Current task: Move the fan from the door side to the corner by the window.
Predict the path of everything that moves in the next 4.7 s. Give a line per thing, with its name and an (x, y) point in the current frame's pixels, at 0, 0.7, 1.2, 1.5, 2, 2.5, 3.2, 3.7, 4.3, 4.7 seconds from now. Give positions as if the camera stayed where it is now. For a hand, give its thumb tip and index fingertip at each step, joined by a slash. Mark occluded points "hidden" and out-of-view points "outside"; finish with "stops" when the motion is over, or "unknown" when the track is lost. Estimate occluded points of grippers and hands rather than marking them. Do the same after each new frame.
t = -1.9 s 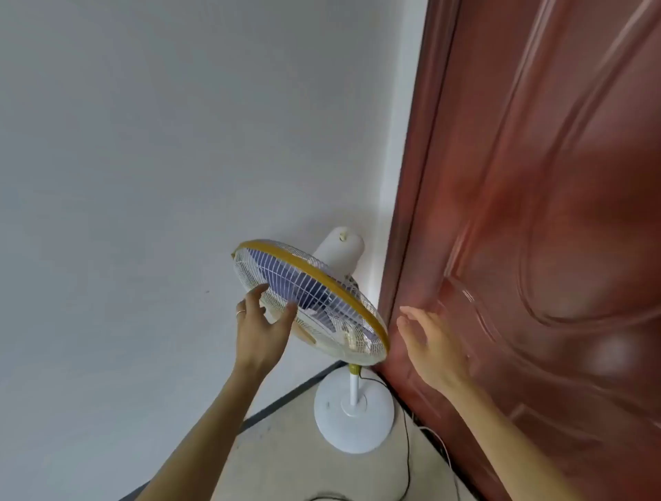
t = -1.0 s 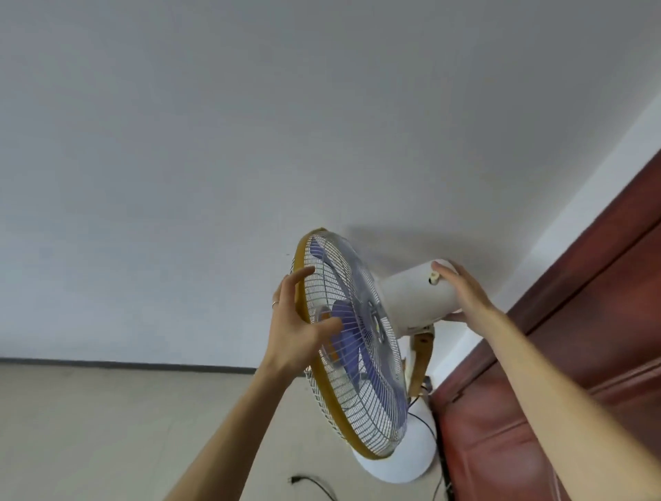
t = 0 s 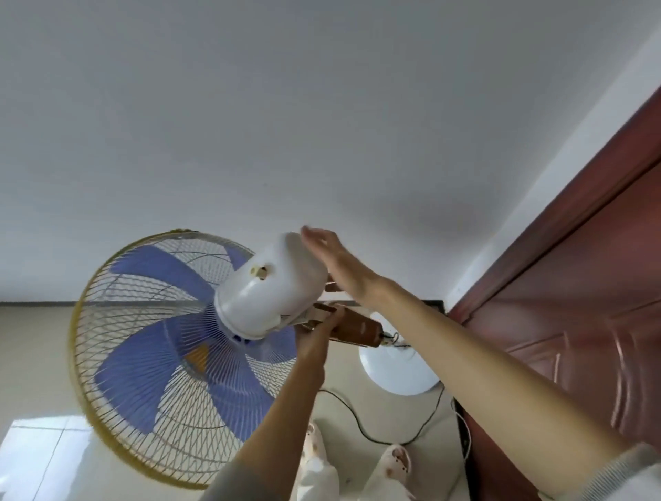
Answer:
white and yellow pedestal fan with blue blades: (284, 325) (208, 341) (154, 357) (118, 365) outside outside outside outside outside outside
left hand: (347, 309)/(324, 307) (249, 337)/(244, 322) (171, 341)/(177, 330) (125, 344)/(134, 338) outside outside outside outside outside outside
right hand: (301, 235)/(307, 236) (336, 339)/(333, 355) (301, 330)/(297, 338) (277, 334)/(274, 338) (187, 380)/(188, 380) (93, 413)/(104, 415) outside outside outside outside

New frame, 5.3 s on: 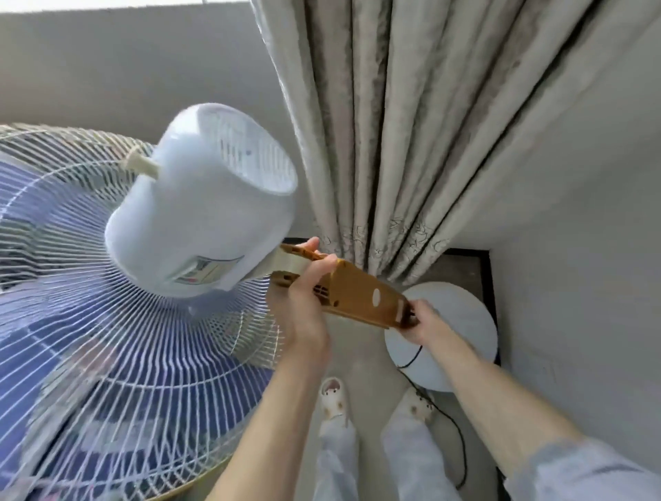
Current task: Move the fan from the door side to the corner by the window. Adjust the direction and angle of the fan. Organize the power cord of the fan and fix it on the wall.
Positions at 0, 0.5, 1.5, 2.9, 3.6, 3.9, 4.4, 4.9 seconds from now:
white and yellow pedestal fan with blue blades: (253, 274) (298, 249) (446, 265) (528, 282) (569, 255) (556, 241) (466, 241) (444, 248)
left hand: (335, 261)/(322, 244) (425, 206)/(408, 201) outside (374, 277)/(364, 64) outside (627, 257)/outside (337, 280)/(288, 168) (393, 445)/(398, 390)
right hand: (403, 311)/(397, 308) (430, 274)/(428, 270) outside/(638, 337) unknown

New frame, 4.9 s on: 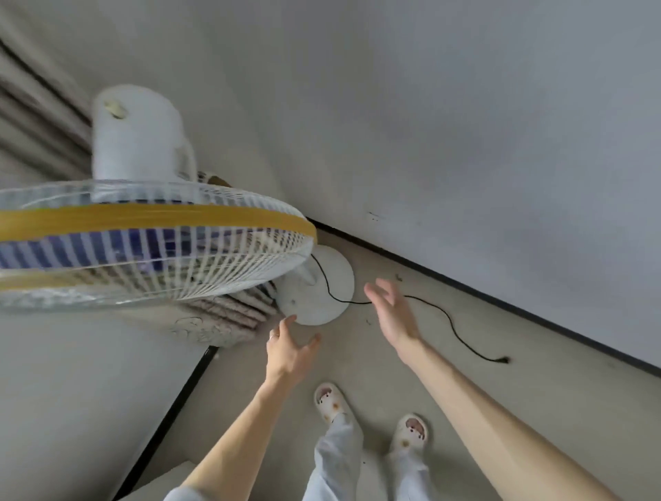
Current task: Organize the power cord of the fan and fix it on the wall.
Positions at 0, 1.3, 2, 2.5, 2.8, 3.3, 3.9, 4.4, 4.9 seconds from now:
white and yellow pedestal fan with blue blades: (196, 238) (196, 238) (297, 259) (301, 250) (281, 226) stops
black power cord with plug: (413, 297) (413, 297) (338, 273) (346, 263) (355, 259) (371, 231) (345, 196) (344, 186) (342, 176)
left hand: (318, 334)/(293, 315) (324, 291)/(306, 289) (310, 268)/(303, 271) (311, 259)/(303, 262) (322, 261)/(305, 264) (361, 235)/(366, 227) (326, 198)/(323, 192) (334, 186)/(333, 185) (331, 179)/(328, 176)
right hand: (365, 287)/(373, 279) (339, 307)/(352, 291) (341, 281)/(350, 272) (345, 271)/(350, 267) (347, 268)/(356, 270) (367, 239)/(376, 243) (358, 202)/(359, 202) (353, 187)/(352, 185) (352, 173)/(352, 174)

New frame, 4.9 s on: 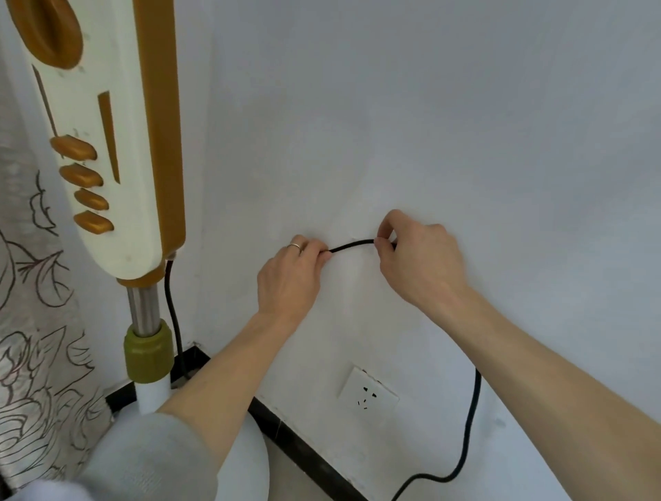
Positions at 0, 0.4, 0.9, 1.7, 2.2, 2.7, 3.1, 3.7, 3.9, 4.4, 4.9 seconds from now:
black power cord with plug: (353, 245) (352, 243) (397, 295) (450, 310) (446, 305) (424, 294) (423, 291) (420, 287) (419, 285) (413, 275) (415, 268)
left hand: (323, 250)/(318, 247) (323, 235)/(320, 234) (365, 296)/(391, 276) (441, 301)/(421, 306) (442, 296)/(428, 295) (449, 368)/(482, 364) (472, 373)/(486, 384) (489, 396)/(487, 388) (483, 390)/(487, 388) (356, 473)/(359, 435) outside
right hand: (385, 235)/(384, 239) (387, 262)/(384, 267) (415, 352)/(416, 339) (489, 310)/(490, 310) (494, 331)/(494, 340) (479, 425)/(480, 410) (485, 468)/(460, 481) (502, 459)/(479, 469) (473, 453)/(445, 461) (424, 467)/(415, 482) (417, 457)/(408, 475)

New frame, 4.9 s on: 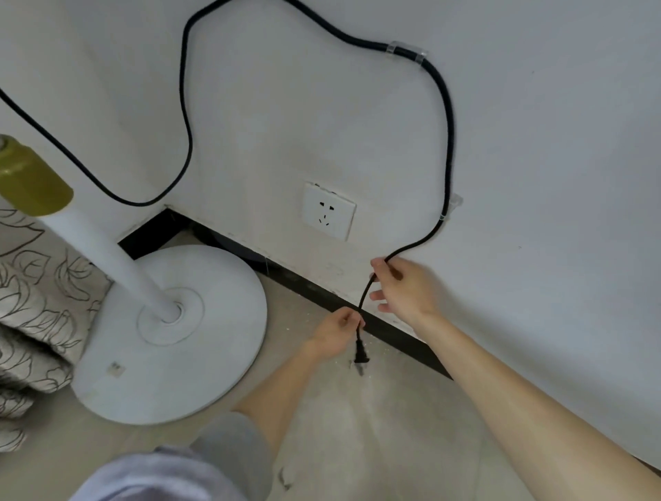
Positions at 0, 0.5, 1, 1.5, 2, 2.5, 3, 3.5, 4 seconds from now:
black power cord with plug: (372, 45) (386, 40) (405, 37) (435, 44) (479, 68) (400, 36) (390, 41) (385, 44) (379, 50)
left hand: (357, 313)/(361, 326) (337, 287)/(329, 299) (325, 274)/(313, 278) (319, 267)/(309, 273) (320, 263)/(305, 267) (321, 260)/(308, 268) (313, 261)/(303, 257) (317, 253)/(308, 255) (312, 261)/(301, 254)
right hand: (378, 257)/(372, 273) (393, 289)/(389, 289) (379, 277)/(379, 286) (372, 273)/(368, 278) (369, 267)/(369, 280) (366, 276)/(371, 286) (368, 294)/(371, 293) (381, 296)/(383, 291) (370, 305)/(369, 295)

